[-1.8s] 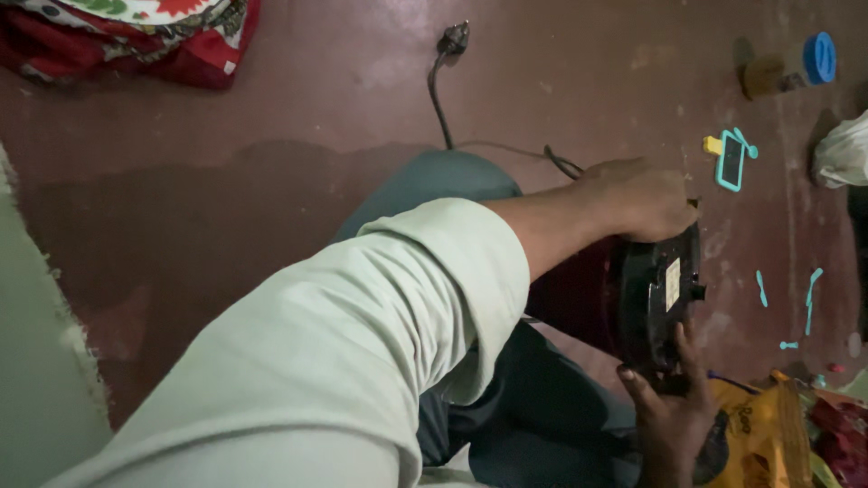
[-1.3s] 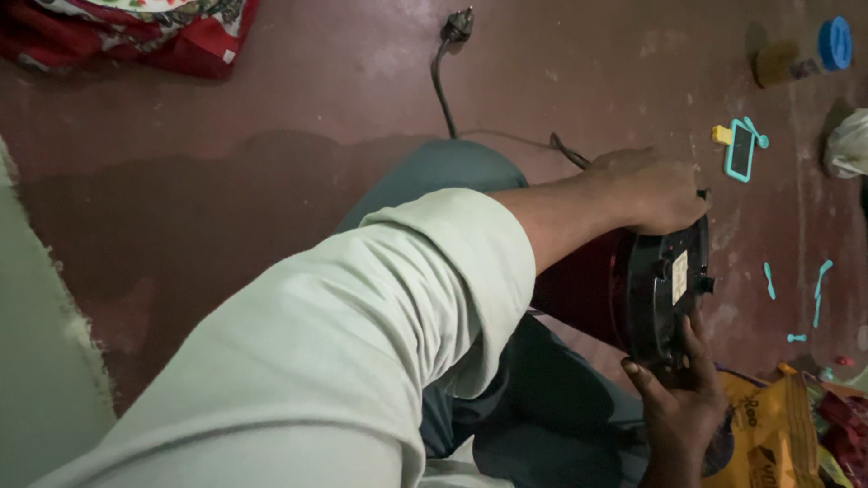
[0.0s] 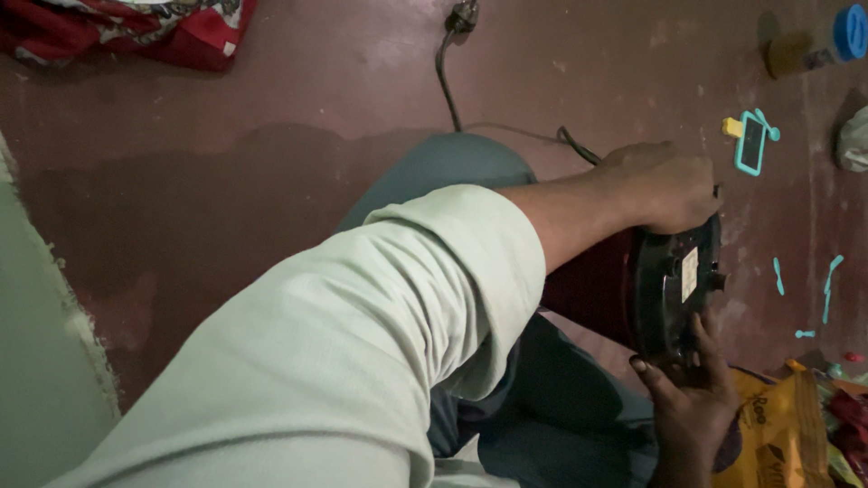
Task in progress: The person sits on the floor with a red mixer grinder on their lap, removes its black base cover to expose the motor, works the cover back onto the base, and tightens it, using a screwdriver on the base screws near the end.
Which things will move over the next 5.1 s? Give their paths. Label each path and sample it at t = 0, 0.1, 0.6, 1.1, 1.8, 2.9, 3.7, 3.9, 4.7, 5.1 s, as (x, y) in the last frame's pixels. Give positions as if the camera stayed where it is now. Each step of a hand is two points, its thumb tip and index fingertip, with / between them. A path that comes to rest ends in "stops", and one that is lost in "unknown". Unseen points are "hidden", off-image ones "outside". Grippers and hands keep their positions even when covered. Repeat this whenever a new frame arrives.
red mixer grinder body: (597, 285) (595, 284) (596, 286) (590, 283) (584, 285) (562, 271) (559, 281) (543, 279) (502, 285) (501, 286)
black round base cover: (681, 277) (682, 276) (684, 279) (679, 276) (675, 277) (657, 280) (653, 276) (636, 275) (585, 247) (579, 242)
left hand: (705, 197)/(691, 203) (703, 196)/(691, 203) (706, 197)/(694, 204) (694, 196)/(693, 198) (683, 198)/(685, 196) (658, 221)/(631, 190) (653, 218)/(642, 211) (631, 219)/(616, 205) (576, 175)/(576, 149) (566, 172)/(571, 147)
right hand: (640, 357)/(686, 317) (640, 355)/(688, 315) (647, 358)/(692, 320) (642, 358)/(692, 318) (636, 360)/(682, 319) (603, 359)/(660, 327) (601, 355)/(662, 316) (583, 353)/(701, 320) (544, 344)/(653, 285) (537, 338)/(642, 283)

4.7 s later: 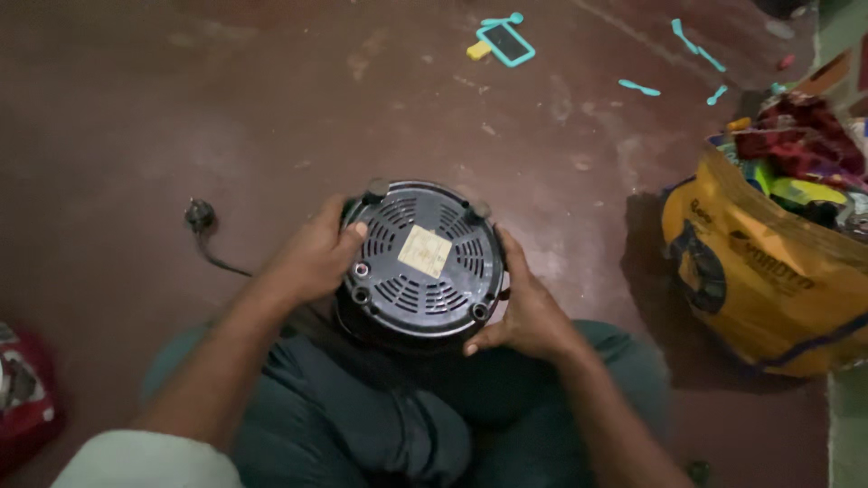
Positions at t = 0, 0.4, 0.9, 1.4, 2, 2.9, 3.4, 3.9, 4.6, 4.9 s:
red mixer grinder body: (393, 346) (396, 345) (399, 360) hidden hidden (373, 357) (384, 366) (364, 331) (475, 272) (470, 272)
black round base cover: (423, 258) (419, 258) (420, 270) (412, 306) (408, 291) (370, 262) (389, 267) (429, 263) (531, 215) (528, 217)
left hand: (360, 226)/(353, 204) (355, 230)/(349, 207) (361, 238)/(352, 213) (345, 273)/(337, 227) (342, 253)/(344, 227) (302, 214)/(299, 203) (317, 223)/(325, 199) (369, 221)/(369, 207) (479, 187)/(483, 186) (497, 175)/(485, 173)
right hand: (464, 354)/(503, 227) (458, 354)/(499, 231) (464, 364)/(500, 243) (476, 387)/(499, 274) (468, 376)/(493, 257) (462, 311)/(467, 231) (461, 341)/(478, 230) (465, 355)/(503, 226) (578, 292)/(568, 204) (563, 295)/(560, 201)

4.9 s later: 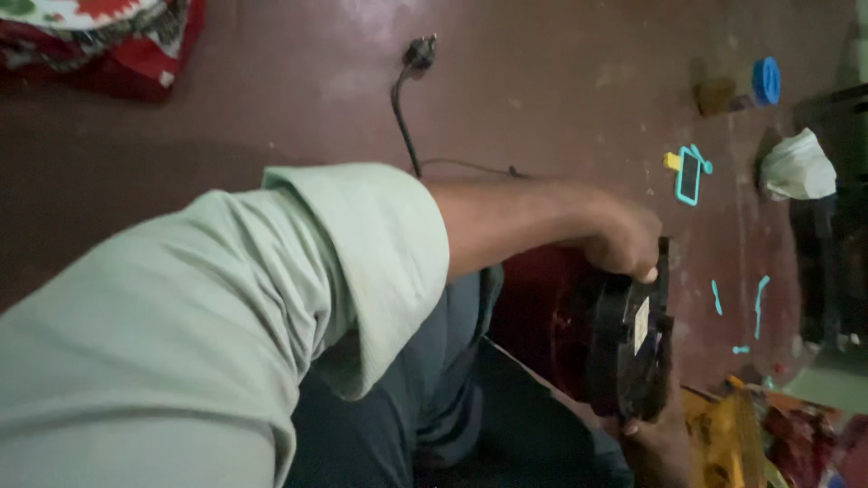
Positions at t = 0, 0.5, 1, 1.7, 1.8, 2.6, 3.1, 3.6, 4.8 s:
red mixer grinder body: (540, 314) (548, 311) (552, 309) (558, 307) (554, 305) (566, 306) (571, 308) (574, 304) (582, 307)
black round base cover: (633, 329) (640, 329) (645, 332) (645, 332) (642, 330) (646, 332) (648, 332) stops
left hand: (649, 281)/(629, 264) (658, 280)/(634, 255) (665, 275)/(643, 251) (666, 277)/(642, 252) (664, 273)/(640, 247) (662, 272)/(643, 240) (669, 274)/(646, 241) (672, 271)/(647, 238) (683, 271)/(664, 249)
right hand: (624, 416)/(653, 337) (625, 417)/(664, 335) (613, 409)/(662, 350) (612, 407)/(670, 361) (608, 409)/(667, 360) (630, 418)/(673, 356) (633, 414)/(673, 357) (630, 411)/(672, 353) (629, 412)/(659, 356)

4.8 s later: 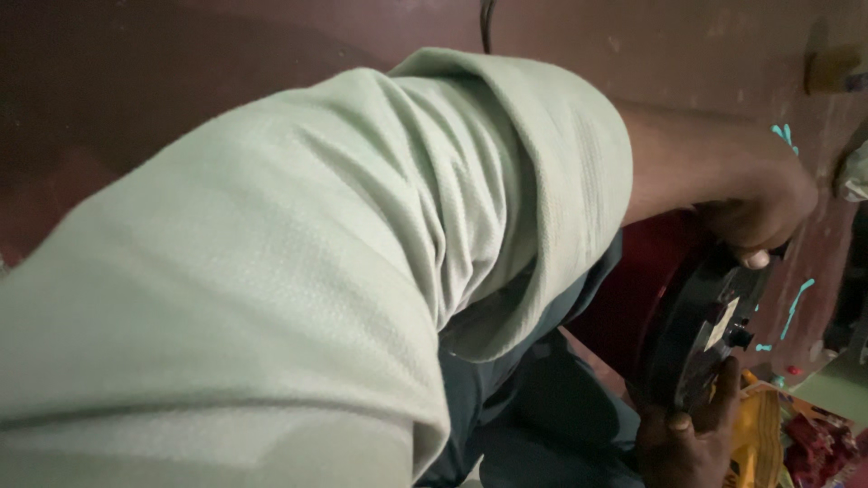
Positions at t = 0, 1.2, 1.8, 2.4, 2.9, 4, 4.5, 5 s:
red mixer grinder body: (635, 287) (583, 284) (526, 221) (496, 267) (487, 250) (489, 256) (492, 276) (483, 288)
black round base cover: (711, 324) (668, 318) (597, 282) (577, 248) (569, 226) (573, 237) (578, 247) (572, 256)
left hand: (758, 268)/(738, 240) (702, 251)/(679, 238) (635, 209)/(644, 194) (600, 161)/(610, 162) (586, 136)/(603, 131) (600, 153)/(613, 159) (628, 172)/(646, 176) (631, 199)/(644, 194)
right hand: (676, 406)/(714, 354) (624, 393)/(702, 346) (549, 365)/(639, 322) (536, 344)/(626, 301) (596, 308)/(617, 270) (620, 279)/(636, 266) (631, 274)/(629, 267) (640, 278)/(618, 268)

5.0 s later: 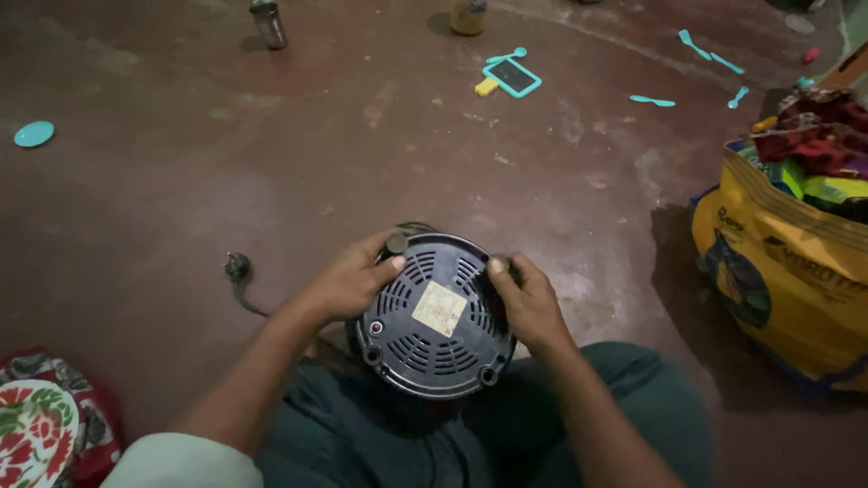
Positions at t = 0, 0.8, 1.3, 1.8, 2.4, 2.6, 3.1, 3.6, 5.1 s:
red mixer grinder body: (414, 404) (392, 384) (387, 347) (400, 333) (402, 320) (403, 318) (403, 301) stops
black round base cover: (438, 313) (363, 296) (368, 261) (395, 242) (400, 229) (402, 224) (400, 210) (407, 205) (412, 208)
left hand: (402, 261)/(417, 239) (332, 236)/(342, 229) (335, 209)/(338, 217) (363, 195)/(364, 199) (369, 188)/(366, 188) (372, 184)/(368, 186) (370, 177)/(354, 181) (378, 172)/(359, 182) (383, 175)/(367, 182)
right hand: (490, 263)/(486, 268) (454, 338)/(442, 261) (428, 324)/(463, 242) (443, 303)/(480, 236) (453, 279)/(481, 219) (456, 269)/(482, 221) (459, 243)/(477, 210) (465, 241)/(485, 207) (480, 239)/(490, 211)

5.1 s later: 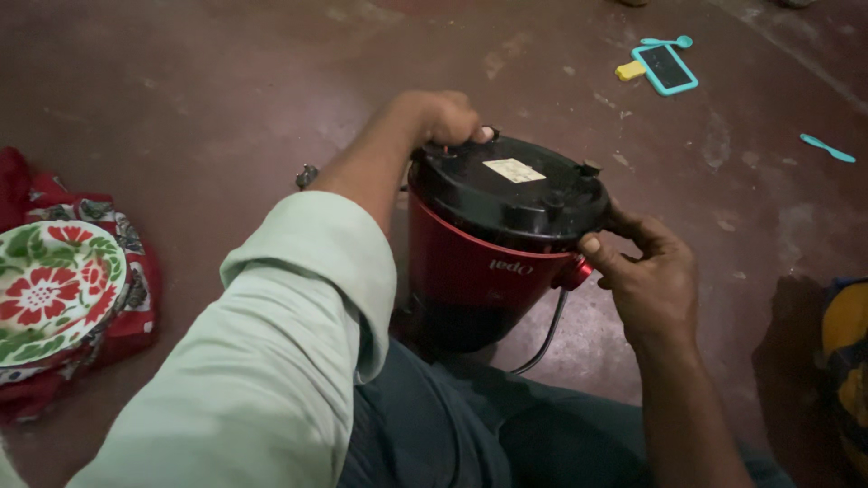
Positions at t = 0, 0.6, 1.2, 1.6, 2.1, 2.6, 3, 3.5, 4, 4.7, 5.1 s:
red mixer grinder body: (477, 278) (451, 346) (442, 356) (450, 369) (483, 341) (498, 315) (517, 313) (501, 312) (458, 329) (438, 328) (455, 317)
black round base cover: (511, 182) (515, 270) (516, 289) (531, 289) (616, 266) (669, 280) (658, 282) (626, 284) (591, 294) (544, 307) (550, 308)
left hand: (490, 135)/(467, 136) (497, 193)/(493, 189) (445, 237)/(432, 217) (456, 235)/(467, 209) (509, 192)/(537, 193) (459, 211)/(457, 193) (474, 294)/(481, 286) (455, 268)/(470, 249) (465, 223)/(467, 216) (491, 229)/(475, 221) (511, 217)/(484, 215)
right hand: (583, 243)/(603, 214) (574, 345)/(614, 290) (591, 323)/(600, 292) (579, 324)/(605, 285) (702, 276)/(679, 249) (740, 281)/(692, 270) (731, 283)/(689, 268) (694, 328)/(656, 304) (643, 367)/(627, 352) (567, 396)/(566, 394) (552, 422)/(644, 301)

